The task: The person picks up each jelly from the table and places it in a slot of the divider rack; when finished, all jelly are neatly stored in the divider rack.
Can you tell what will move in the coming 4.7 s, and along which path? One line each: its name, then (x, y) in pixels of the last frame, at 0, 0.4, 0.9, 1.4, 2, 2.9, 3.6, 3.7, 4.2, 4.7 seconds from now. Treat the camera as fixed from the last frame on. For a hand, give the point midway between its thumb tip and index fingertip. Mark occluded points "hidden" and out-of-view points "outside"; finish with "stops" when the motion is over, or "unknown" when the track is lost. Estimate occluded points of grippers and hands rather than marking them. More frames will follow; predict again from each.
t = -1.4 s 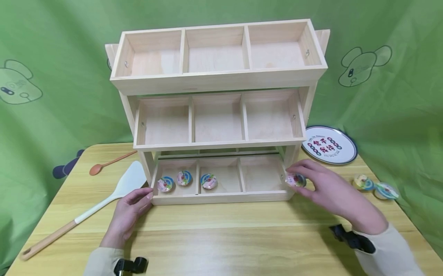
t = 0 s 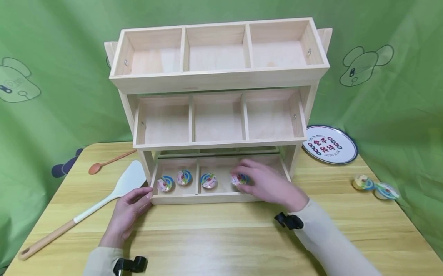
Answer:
pink jelly cup: (240, 179) (233, 180) (227, 180) stops
right hand: (244, 181) (236, 181) (233, 183) (235, 182) (250, 178) (286, 180) (325, 178) (332, 178) (357, 178) (362, 178)

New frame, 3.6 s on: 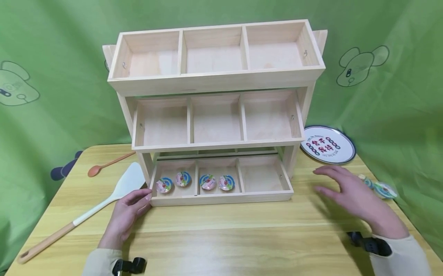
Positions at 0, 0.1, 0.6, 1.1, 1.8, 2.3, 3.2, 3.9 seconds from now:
yellow jelly cup: (365, 180) (365, 180) (365, 180) (360, 182) (358, 181) (348, 182) (333, 182) (322, 183)
right hand: (323, 178) (330, 178) (355, 178) (360, 177) (360, 177) (350, 178) (333, 179) (323, 181)

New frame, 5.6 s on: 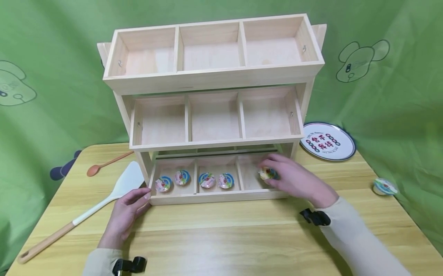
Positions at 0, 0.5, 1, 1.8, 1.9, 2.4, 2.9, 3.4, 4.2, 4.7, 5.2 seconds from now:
yellow jelly cup: (268, 174) (254, 168) (249, 168) stops
green jelly cup: (385, 187) (385, 187) (385, 187) (385, 187) (385, 187) (385, 187) (385, 187) (385, 187) (385, 187) (381, 187) (373, 188)
right hand: (271, 174) (258, 169) (254, 168) (258, 167) (259, 168) (276, 171) (295, 174) (320, 178) (379, 182) (385, 182) (376, 184)

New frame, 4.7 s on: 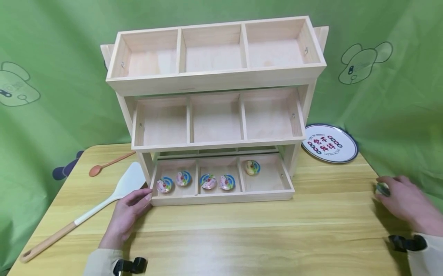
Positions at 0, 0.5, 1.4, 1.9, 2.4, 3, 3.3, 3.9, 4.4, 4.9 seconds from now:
green jelly cup: (383, 189) (375, 191) (361, 193) (352, 193) (344, 194) (331, 193) (320, 191) (297, 185) (279, 180) (271, 179)
right hand: (387, 185) (379, 187) (361, 187) (352, 188) (343, 190) (331, 190) (320, 188) (300, 184) (283, 180) (276, 177)

